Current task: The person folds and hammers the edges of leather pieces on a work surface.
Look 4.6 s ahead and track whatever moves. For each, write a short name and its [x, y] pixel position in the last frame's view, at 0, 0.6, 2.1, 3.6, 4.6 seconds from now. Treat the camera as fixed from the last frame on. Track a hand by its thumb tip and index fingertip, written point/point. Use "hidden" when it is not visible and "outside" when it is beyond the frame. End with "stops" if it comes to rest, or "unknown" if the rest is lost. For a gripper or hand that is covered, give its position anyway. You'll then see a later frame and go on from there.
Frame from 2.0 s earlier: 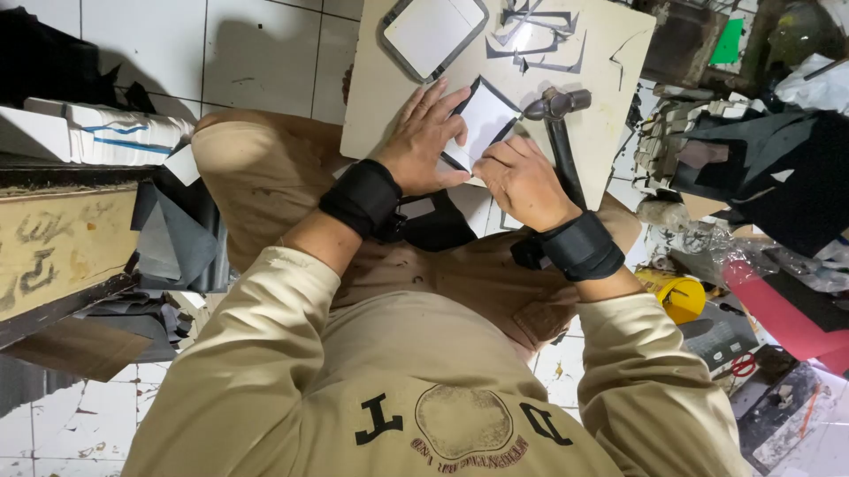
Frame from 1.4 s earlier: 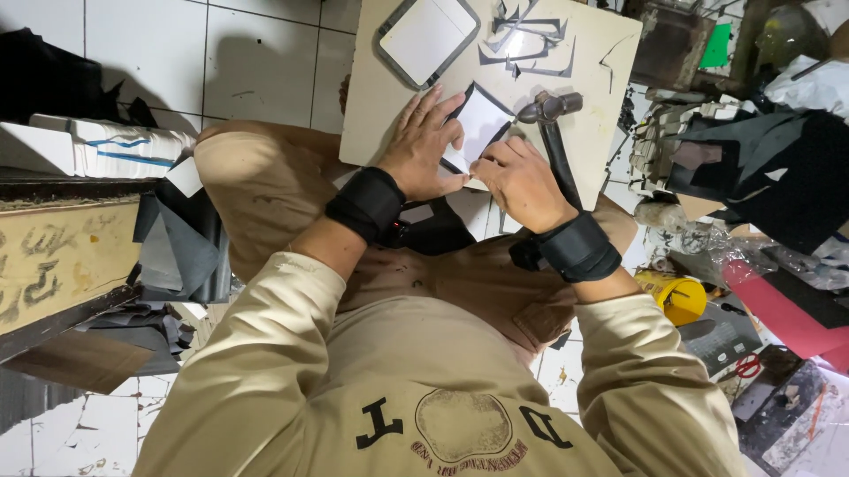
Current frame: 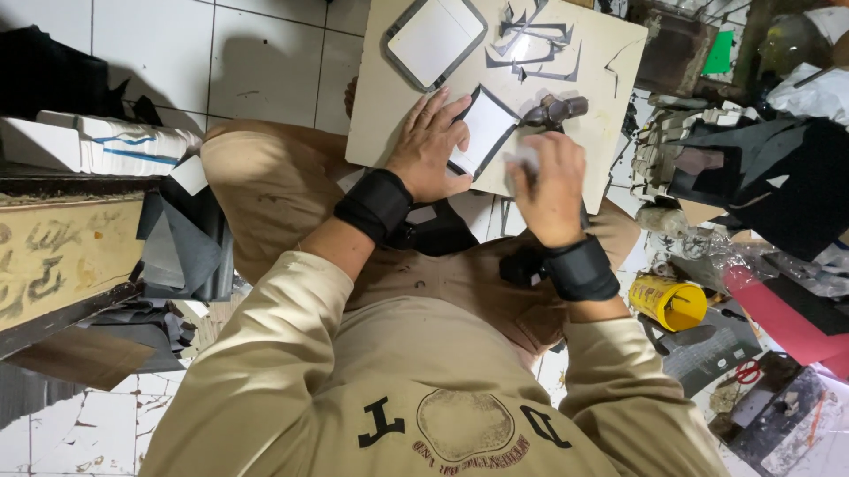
ball-peen hammer: [560, 148] [559, 153] [515, 192] [500, 197] [550, 174]
left hand: [464, 175]/[457, 148] [461, 174]/[455, 148] [458, 161]/[456, 146] stops
right hand: [514, 165]/[528, 142] [558, 175]/[568, 160] [498, 192]/[509, 194] [488, 201]/[501, 187] [538, 175]/[548, 162]

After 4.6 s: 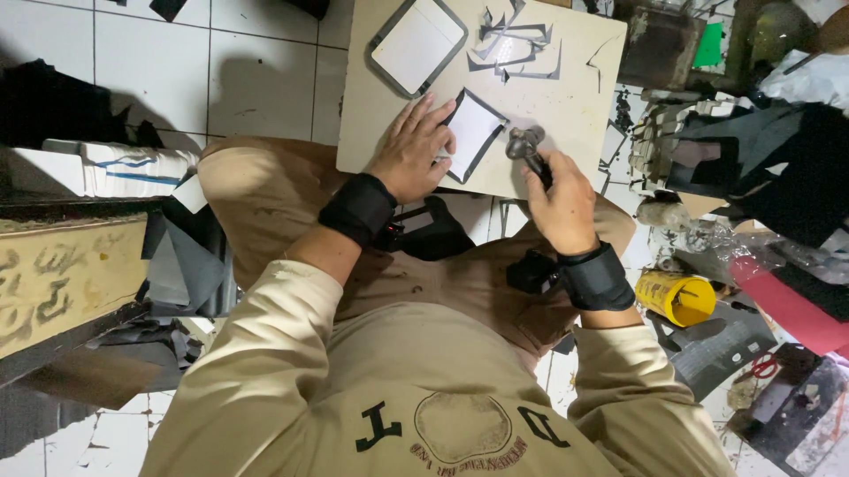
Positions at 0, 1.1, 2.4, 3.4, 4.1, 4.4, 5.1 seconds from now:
ball-peen hammer: [540, 170] [549, 156] [560, 168] stops
left hand: [446, 160]/[444, 150] [446, 161]/[444, 150] [453, 162]/[444, 144] [451, 169]/[443, 141] [435, 198]/[438, 139] [435, 209]/[435, 152] [427, 211]/[429, 172]
right hand: [527, 171]/[537, 157] [537, 156]/[552, 137] [482, 156]/[492, 134] [485, 157]/[497, 126] [488, 169]/[499, 135] [489, 180]/[496, 147] [454, 176]/[456, 138]

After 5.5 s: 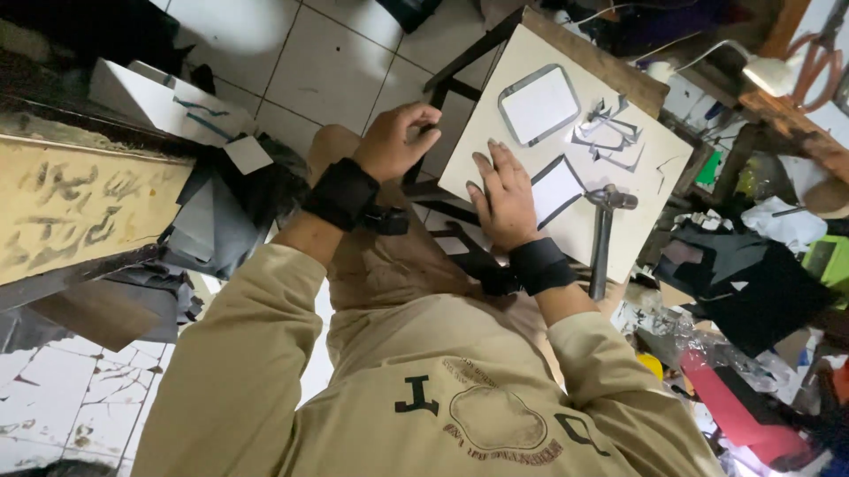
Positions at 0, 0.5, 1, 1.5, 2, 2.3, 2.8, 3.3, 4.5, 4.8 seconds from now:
black leather card holder with white backing: [548, 193] [548, 193] [548, 193] [548, 193] [548, 193] [528, 190] [510, 182] [498, 184] stops
ball-peen hammer: [604, 238] [604, 238] [604, 238] [604, 238] [586, 224] [575, 220] [589, 221] [602, 217] stops
left hand: [438, 133]/[435, 114] [368, 123]/[366, 106] [262, 193]/[255, 181] [264, 214]/[257, 200] [427, 214]/[430, 191] [520, 209]/[510, 186] [500, 206]/[525, 163] [506, 216]/[521, 190] stops
right hand: [472, 187]/[477, 155] [476, 172]/[480, 141] [475, 182]/[477, 151] [465, 178]/[469, 148] [571, 219]/[594, 200] [581, 235]/[603, 212] [586, 226]/[609, 204] [529, 217]/[535, 208] [530, 226]/[532, 214] [532, 230]/[534, 218]

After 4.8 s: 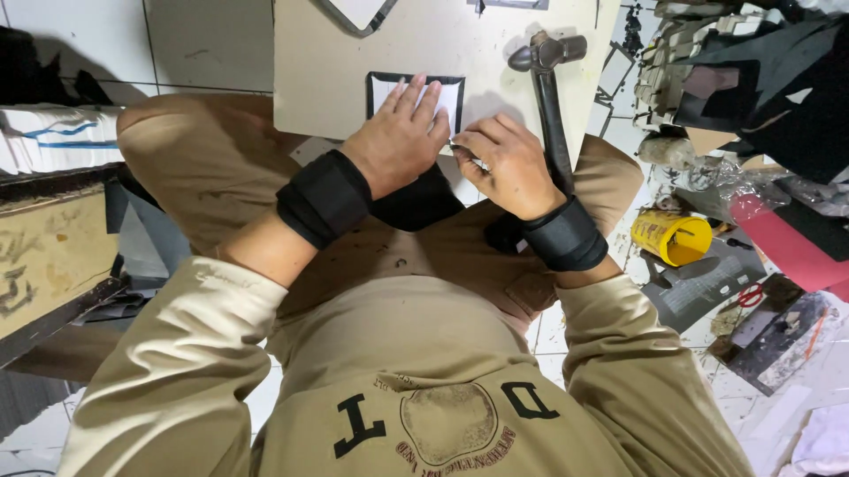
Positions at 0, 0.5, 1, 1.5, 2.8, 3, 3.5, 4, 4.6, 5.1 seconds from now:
black leather card holder with white backing: [415, 111] [416, 102] [417, 108] [419, 112] [418, 111] [419, 108] [418, 110] [418, 108] [423, 91] [424, 92]
left hand: [427, 139]/[439, 106] [433, 141]/[440, 110] [437, 145]/[443, 119] [443, 145]/[443, 126] [447, 146]/[445, 143] [446, 148]/[444, 145] [445, 149]/[444, 146] [442, 143]/[444, 123] [422, 127]/[429, 117] [426, 132]/[431, 118]

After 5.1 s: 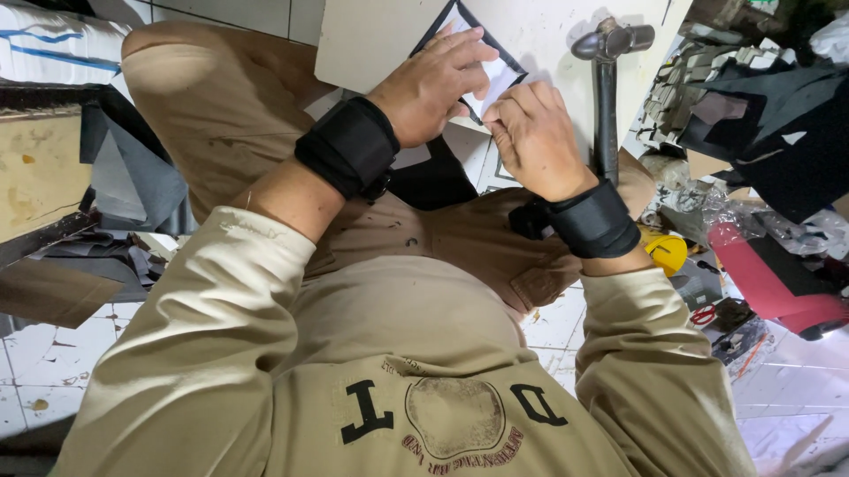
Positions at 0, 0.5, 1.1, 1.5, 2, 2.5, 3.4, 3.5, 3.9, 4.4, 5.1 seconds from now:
black leather card holder with white backing: [470, 64] [465, 59] [471, 62] [471, 61] [466, 59] [463, 54] [465, 54] [464, 57] [467, 54] [465, 60] [603, 125]
ball-peen hammer: [606, 99] [606, 99] [606, 99] [606, 99] [606, 99] [600, 86] [521, 146] [523, 148] [511, 141] [601, 74] [605, 120]
small thin metal folding tool: hidden [491, 117] hidden hidden hidden hidden hidden hidden hidden hidden [565, 70]
left hand: [463, 108]/[473, 93] [460, 106]/[474, 90] [469, 116]/[475, 90] [478, 115]/[476, 87] [474, 114]/[469, 91] [469, 97]/[462, 83] [458, 77]/[464, 81] [450, 76]/[462, 81] [448, 77]/[469, 78] [442, 103]/[465, 94] [590, 101]/[577, 79]
right hand: [490, 123]/[491, 120] [491, 127]/[483, 106] [494, 121]/[488, 112] [490, 123]/[491, 116] [486, 116]/[483, 111] [580, 96]/[609, 65] [515, 153]/[519, 108] [519, 155]/[517, 111] [504, 150]/[507, 105] [594, 95]/[610, 53] [638, 107]/[621, 70]

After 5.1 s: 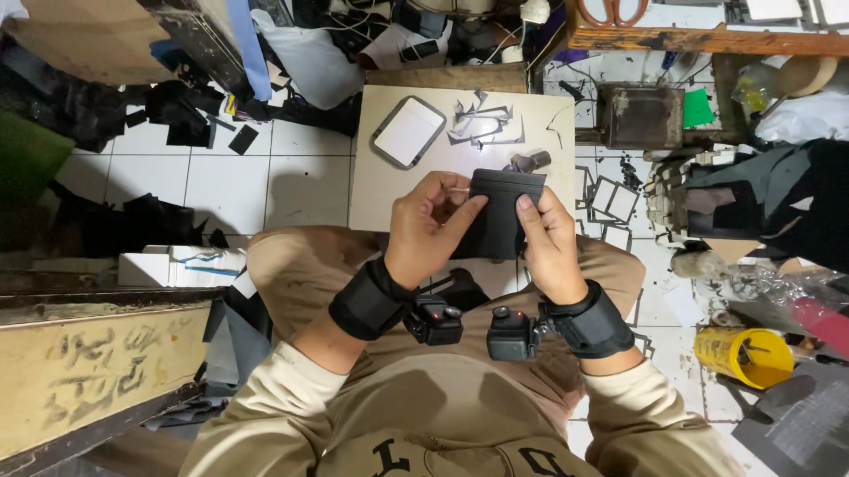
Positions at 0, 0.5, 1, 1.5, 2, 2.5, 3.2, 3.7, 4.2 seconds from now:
black leather card holder with white backing: [501, 213] [511, 216] [518, 218] [495, 213] [454, 213] stops
small thin metal folding tool: [458, 189] hidden hidden hidden [482, 240] [482, 252] stops
left hand: [479, 201]/[468, 192] [480, 212]/[476, 180] [484, 215]/[481, 181] [479, 217]/[483, 206] [459, 250]/[454, 235] stops
right hand: [522, 199]/[506, 182] [533, 200]/[516, 186] [517, 214]/[519, 188] [493, 222]/[494, 203] [471, 243]/[478, 240] [479, 249]/[469, 243] [468, 254]/[464, 244] [473, 253]/[468, 245] [471, 252]/[471, 248]

